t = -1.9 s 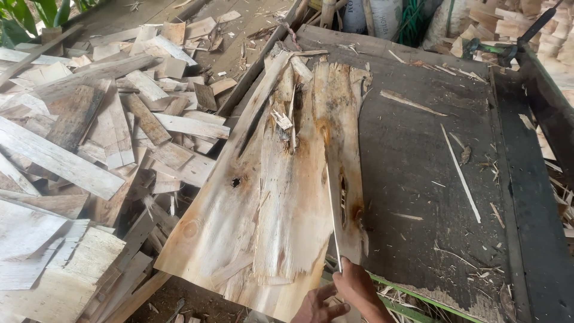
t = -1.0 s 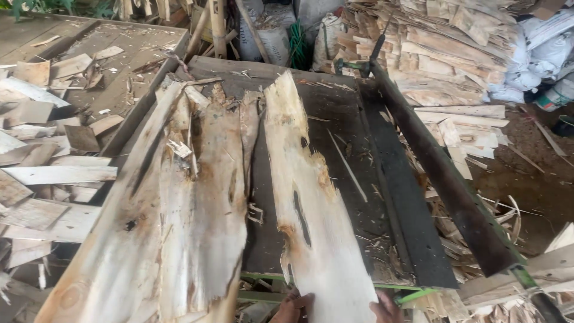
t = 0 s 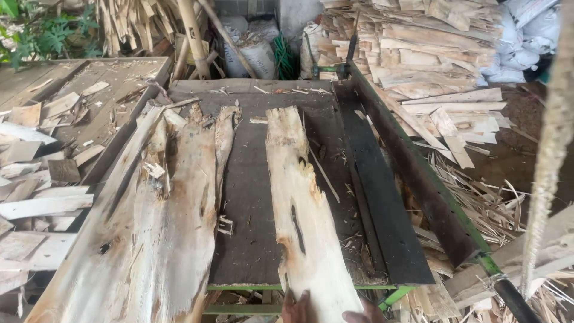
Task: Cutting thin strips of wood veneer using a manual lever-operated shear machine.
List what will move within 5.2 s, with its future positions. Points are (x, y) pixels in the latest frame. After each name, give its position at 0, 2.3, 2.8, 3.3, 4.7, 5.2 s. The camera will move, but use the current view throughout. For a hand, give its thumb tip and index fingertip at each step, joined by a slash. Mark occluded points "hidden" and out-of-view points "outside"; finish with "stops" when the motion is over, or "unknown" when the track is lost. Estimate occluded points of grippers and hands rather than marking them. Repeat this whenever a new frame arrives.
pale veneer strip with dark knot slit: (303, 215) (383, 183) (383, 175) (376, 165) (370, 180) (374, 151)
green shear lever blade with black handle: (420, 175) (415, 170) (419, 164) (424, 157) hidden hidden
left hand: (307, 288)/(295, 281) (398, 294)/(376, 280) (398, 273)/(381, 258) (394, 260)/(377, 251) (420, 274)/(389, 250) (376, 227)/(376, 230)
right hand: (351, 319)/(350, 285) (490, 288)/(471, 293) unknown

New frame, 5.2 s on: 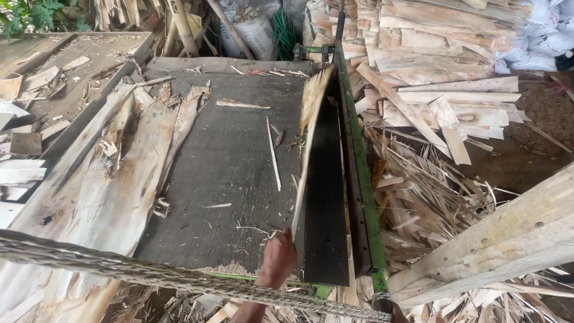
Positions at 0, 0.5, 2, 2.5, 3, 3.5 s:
pale veneer strip with dark knot slit: (305, 161) (313, 198) hidden (324, 201) (323, 188) (321, 176)
left hand: (291, 242)/(294, 244) (289, 287)/(282, 275) unknown

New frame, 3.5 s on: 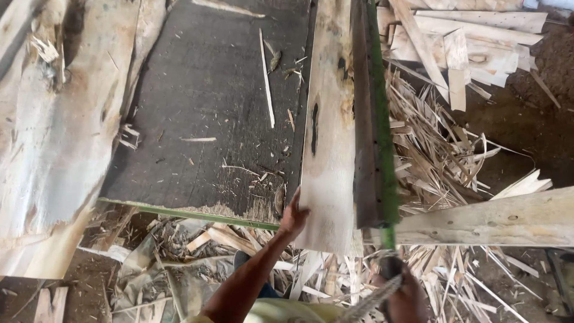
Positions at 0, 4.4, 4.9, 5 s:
pale veneer strip with dark knot slit: (330, 121) (137, 174) (183, 154) (188, 151)
green shear lever blade with black handle: (377, 126) (379, 141) stops
left hand: (307, 215)/(297, 191) (54, 212)/(61, 202) (218, 164)/(218, 162) (218, 165)/(217, 159)
right hand: (372, 277)/(381, 263) (282, 186)/(278, 188) (313, 230)/(307, 225) (356, 265)/(346, 255)

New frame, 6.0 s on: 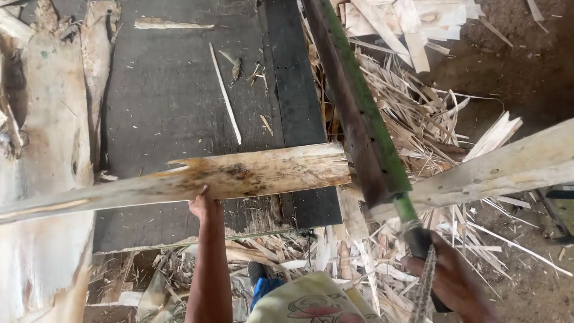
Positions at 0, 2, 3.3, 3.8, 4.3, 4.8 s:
pale veneer strip with dark knot slit: (179, 184) (290, 113) (304, 128) (305, 138) (308, 125) (309, 116)
green shear lever blade with black handle: (366, 117) (352, 118) (352, 118) (352, 118) (354, 127) (357, 117)
left hand: (206, 185)/(199, 187) (285, 194)/(286, 187) (298, 224)/(300, 221) (307, 228)/(304, 223) (314, 213)/(302, 197) (316, 202)/(309, 191)
right hand: (399, 262)/(402, 239) (341, 261)/(339, 251) (347, 264)/(339, 262) (391, 260)/(374, 246) (385, 280)/(389, 252) (392, 274)/(396, 246)

